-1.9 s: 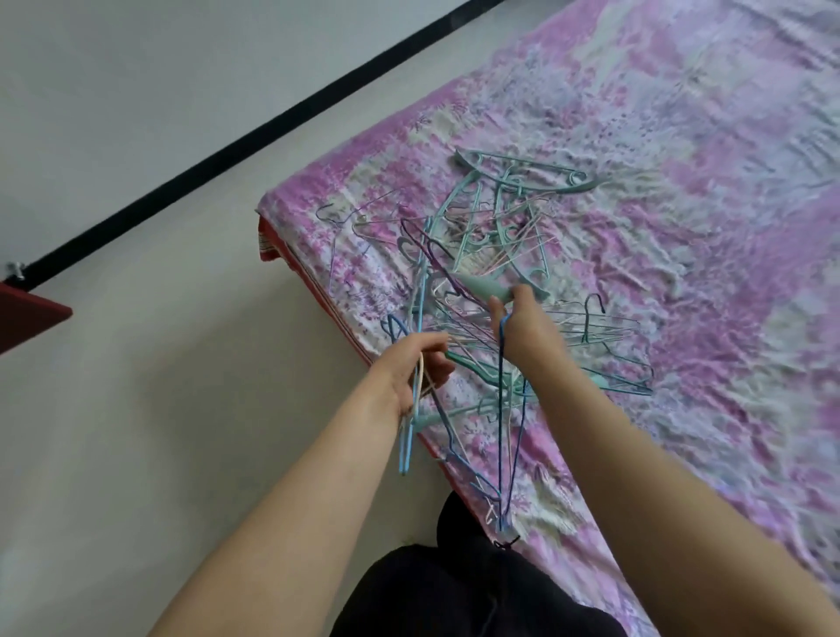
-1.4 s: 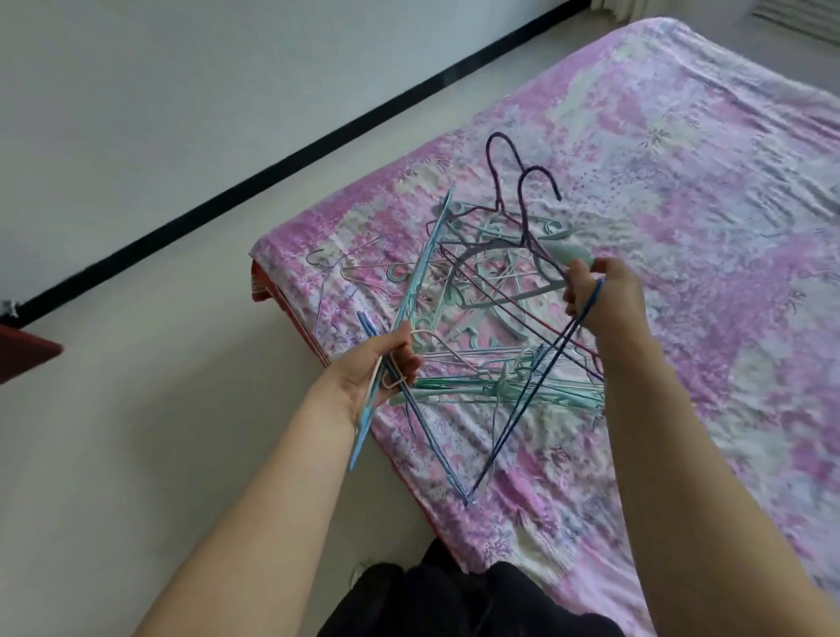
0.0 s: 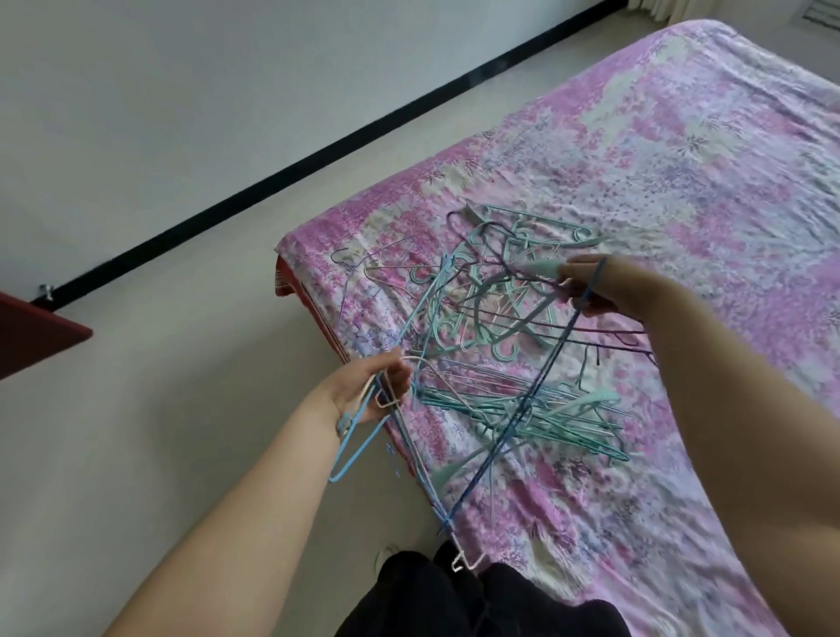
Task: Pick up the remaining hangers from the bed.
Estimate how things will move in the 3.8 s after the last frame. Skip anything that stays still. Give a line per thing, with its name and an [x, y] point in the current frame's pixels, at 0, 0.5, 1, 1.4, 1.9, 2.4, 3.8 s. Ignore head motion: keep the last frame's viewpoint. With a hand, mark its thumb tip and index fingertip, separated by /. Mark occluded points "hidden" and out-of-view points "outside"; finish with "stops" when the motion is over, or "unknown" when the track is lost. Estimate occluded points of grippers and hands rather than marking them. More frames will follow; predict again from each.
bunch of pink, blue and white wire hangers: [396, 381] [439, 369] [393, 394] [450, 363] [452, 371] [430, 392] [448, 161]
dark blue wire hanger: [528, 394] [497, 397] [526, 383] [506, 399] [514, 456] [474, 420] [547, 243]
wide mint plastic hanger: hidden hidden hidden hidden hidden [495, 459] [599, 359]
wide mint plastic hanger: [512, 289] [505, 288] [592, 240] [598, 329] [562, 343] [541, 365] [643, 132]
left hand: [405, 349]/[408, 368] [473, 346]/[480, 355] [393, 338]/[386, 349] [472, 335]/[477, 346] [472, 338]/[479, 346] [432, 367]/[440, 369] [420, 134]/[427, 141]
right hand: [557, 270]/[559, 278] [521, 279]/[511, 289] [573, 250]/[584, 226] [513, 289]/[514, 280] [467, 347]/[479, 349] [471, 370]/[468, 367] [581, 266]/[601, 236]

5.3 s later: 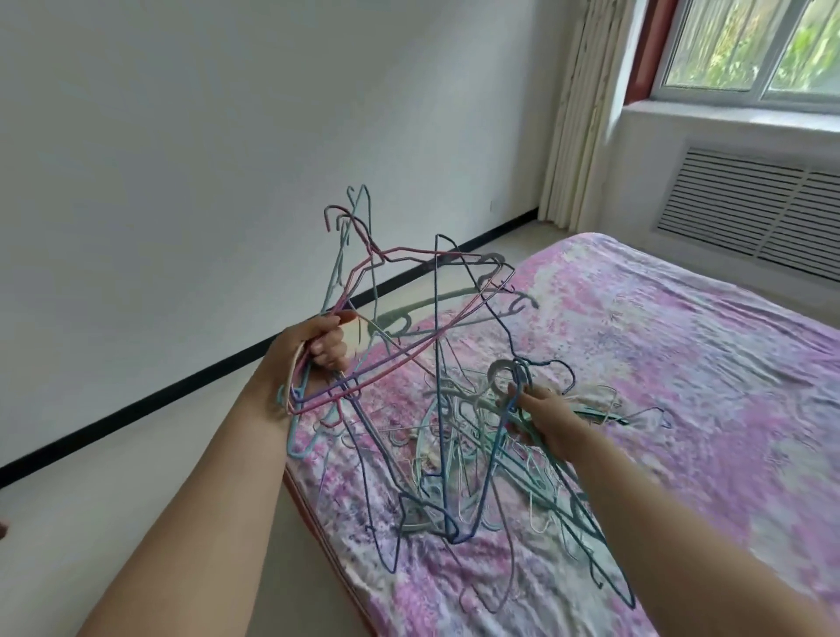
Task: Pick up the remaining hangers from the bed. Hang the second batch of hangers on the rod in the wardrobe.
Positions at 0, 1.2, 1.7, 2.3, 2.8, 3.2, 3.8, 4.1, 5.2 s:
bunch of pink, blue and white wire hangers: [374, 328] [319, 375] [199, 416] outside hidden hidden hidden hidden hidden
dark blue wire hanger: [472, 387] [421, 437] [376, 450] outside hidden hidden hidden hidden hidden
green wire hanger: [571, 506] [539, 566] [492, 555] outside outside outside hidden hidden hidden
wide mint plastic hanger: [525, 453] [514, 532] [478, 516] outside outside hidden hidden hidden hidden
wide mint plastic hanger: [453, 309] [411, 313] [336, 305] outside hidden hidden hidden hidden hidden
left hand: [348, 323]/[345, 326] [293, 379]/[299, 366] [160, 402]/[179, 407] unknown
right hand: [506, 387]/[505, 399] [483, 504]/[470, 502] [453, 493]/[444, 485] outside outside outside unknown

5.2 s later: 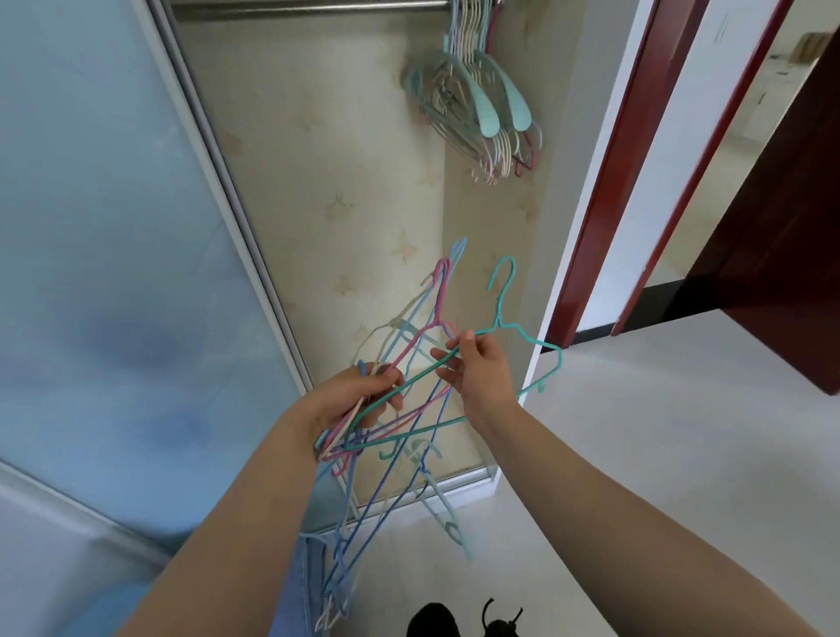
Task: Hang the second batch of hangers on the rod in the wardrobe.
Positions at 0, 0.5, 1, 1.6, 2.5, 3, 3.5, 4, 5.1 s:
bunch of pink, blue and white wire hangers: [394, 387] [375, 384] [363, 368] [375, 339] [366, 281] [363, 225] [361, 218] [362, 234] [355, 308]
dark blue wire hanger: [400, 466] [407, 463] [368, 452] [407, 425] [398, 360] [416, 311] [399, 316] [409, 326] [400, 424]
green wire hanger: [466, 381] [434, 396] [518, 381] [515, 346] [458, 219] [425, 87] [456, 101] [444, 112] [444, 112]
wide mint plastic hanger: [437, 499] [440, 528] [381, 541] [437, 460] [425, 379] [451, 339] [436, 347] [450, 352] [459, 432]
wide mint plastic hanger: [420, 335] [423, 379] [425, 423] [441, 372] [419, 295] [442, 243] [432, 251] [448, 248] [486, 338]
left hand: [403, 373]/[397, 388] [378, 379]/[366, 384] [376, 340]/[370, 351] [388, 320]/[391, 325] [372, 261]/[371, 265] [372, 206]/[375, 206] [367, 208]/[368, 209] [364, 217]/[370, 218] [359, 280]/[363, 286]
right hand: [464, 332]/[455, 343] [513, 377]/[524, 380] [607, 423]/[602, 437] [584, 396]/[579, 427] [519, 183]/[528, 194] [489, 106]/[501, 90] [481, 119]/[476, 124] [489, 263]/[489, 265] [466, 413]/[474, 410]

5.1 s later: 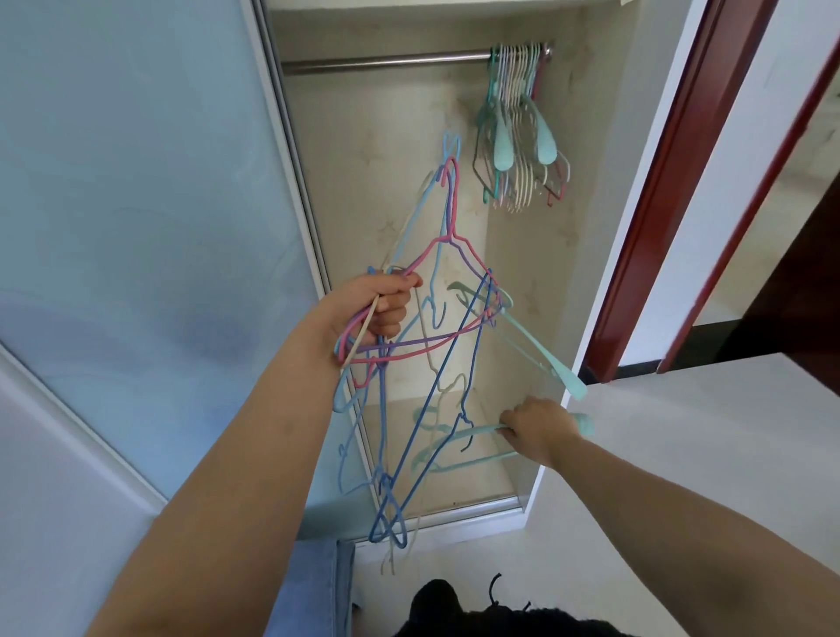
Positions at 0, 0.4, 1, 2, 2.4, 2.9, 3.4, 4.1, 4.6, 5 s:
bunch of pink, blue and white wire hangers: [407, 309] [399, 327] [409, 357] [436, 328] [440, 321] [438, 294] [421, 248] [415, 234] [419, 255] [403, 279]
dark blue wire hanger: [440, 414] [430, 413] [411, 447] [460, 416] [470, 408] [467, 381] [453, 329] [455, 305] [456, 333] [432, 359]
wide mint plastic hanger: [492, 440] [496, 501] [445, 444] [463, 384] [518, 360] [511, 296] [476, 149] [474, 123] [512, 128] [501, 127]
wide mint plastic hanger: [522, 341] [507, 351] [479, 401] [481, 364] [513, 356] [494, 327] [477, 265] [483, 246] [497, 255] [494, 306]
left hand: [411, 286]/[416, 289] [407, 301]/[408, 305] [432, 342]/[413, 349] [463, 297]/[460, 315] [458, 291]/[474, 300] [453, 271]/[450, 288] [429, 216]/[431, 227] [423, 208]/[426, 219] [419, 231]/[413, 235] [411, 263]/[400, 270]
right hand: [500, 422]/[507, 421] [511, 444]/[499, 441] [490, 323]/[484, 330] [464, 463]/[460, 455] [520, 422]/[508, 432] [538, 306]/[524, 309] [486, 163]/[479, 143] [483, 122]/[474, 102] [524, 191]/[536, 165] [498, 357]/[525, 336]

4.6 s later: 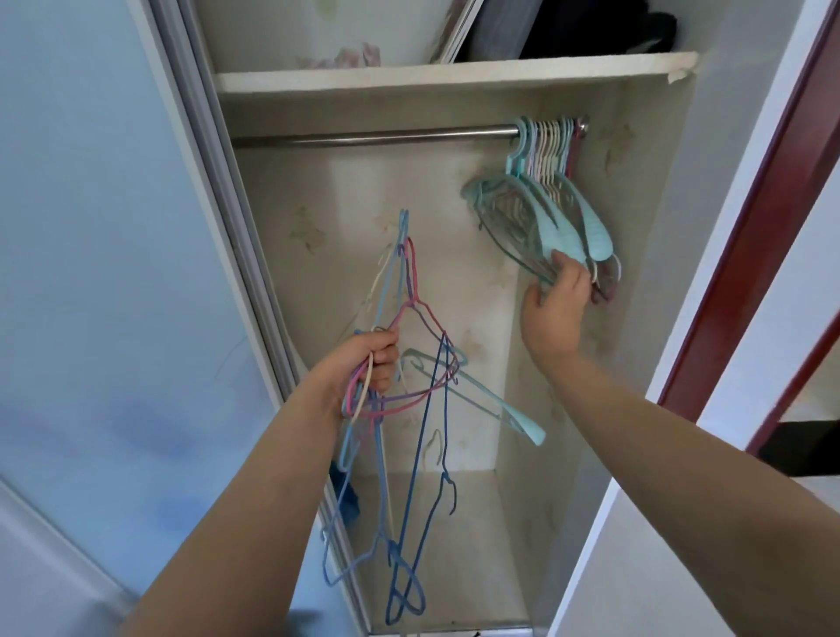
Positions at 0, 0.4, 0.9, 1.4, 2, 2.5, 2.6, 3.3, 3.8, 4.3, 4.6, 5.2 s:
bunch of pink, blue and white wire hangers: [391, 368] [356, 409] [310, 453] [300, 503] [358, 438] [359, 397] [358, 387] [370, 349] [377, 354] [389, 359] [391, 361] [386, 378]
dark blue wire hanger: [425, 479] [375, 533] [354, 607] outside [387, 562] [385, 524] [378, 510] [416, 452] [431, 448] [457, 431] [464, 424] [484, 438]
wide mint plastic hanger: [479, 394] [484, 444] [521, 467] [535, 479] [486, 418] [497, 411] [489, 378] [481, 199] [507, 209] stops
left hand: [397, 336]/[383, 346] [371, 387]/[351, 399] [312, 436]/[303, 437] [309, 482]/[298, 474] [381, 414]/[359, 425] [375, 367]/[377, 376] [376, 359]/[379, 369] [377, 310]/[379, 323] [376, 309]/[386, 325] [395, 325]/[387, 339] [399, 339]/[394, 342] [393, 362]/[382, 366]
right hand: [538, 291]/[555, 261] [499, 485]/[539, 456] [540, 516]/[553, 536] [575, 561]/[604, 577] [481, 433]/[479, 441] [504, 420]/[492, 419] [487, 394]/[481, 388] [479, 202]/[474, 193] [516, 212]/[519, 196] [442, 417]/[475, 432] [436, 472]/[458, 486] [464, 483]/[510, 488]

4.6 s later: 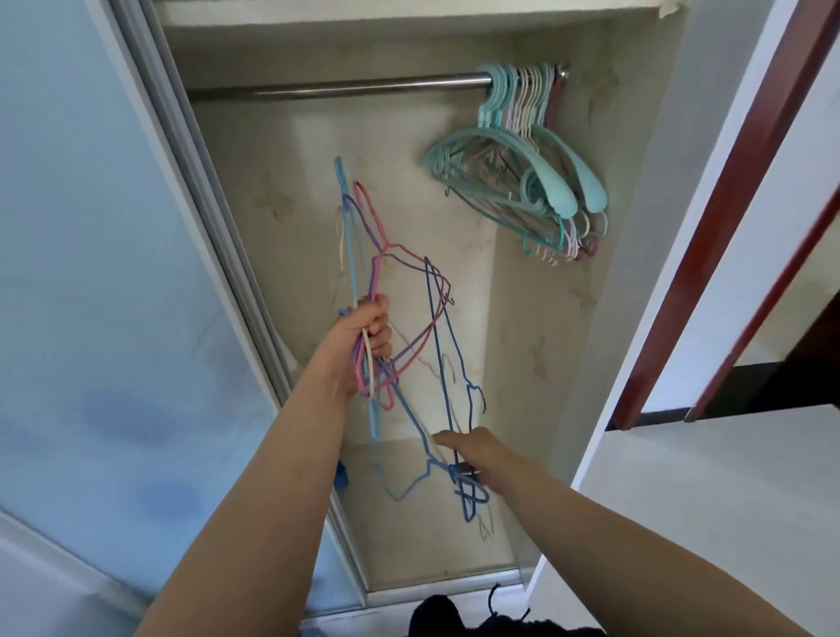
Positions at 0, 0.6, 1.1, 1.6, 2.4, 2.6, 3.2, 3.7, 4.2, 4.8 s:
bunch of pink, blue and white wire hangers: [381, 328] [375, 347] [380, 355] [378, 360] [363, 346] [367, 353] [389, 341] [388, 358] [393, 368] [364, 385]
dark blue wire hanger: [457, 387] [477, 400] [471, 406] [468, 416] [425, 421] [434, 416] [441, 362] [449, 367] [451, 355] [513, 443]
left hand: [387, 306]/[382, 309] [381, 330]/[371, 334] [386, 324]/[367, 339] [390, 312]/[375, 327] [371, 312]/[354, 318] [370, 317]/[355, 325] [392, 308]/[389, 316] [390, 341]/[378, 350] [395, 362]/[375, 366] [363, 340]/[356, 351]
right hand: [430, 437]/[451, 448] [458, 445]/[501, 445] [450, 449]/[484, 449] [463, 460]/[481, 458] [466, 485]/[456, 484] [473, 488]/[468, 477] [494, 469]/[484, 453] [521, 460]/[508, 468] [521, 446]/[509, 460] [590, 550]/[575, 556]

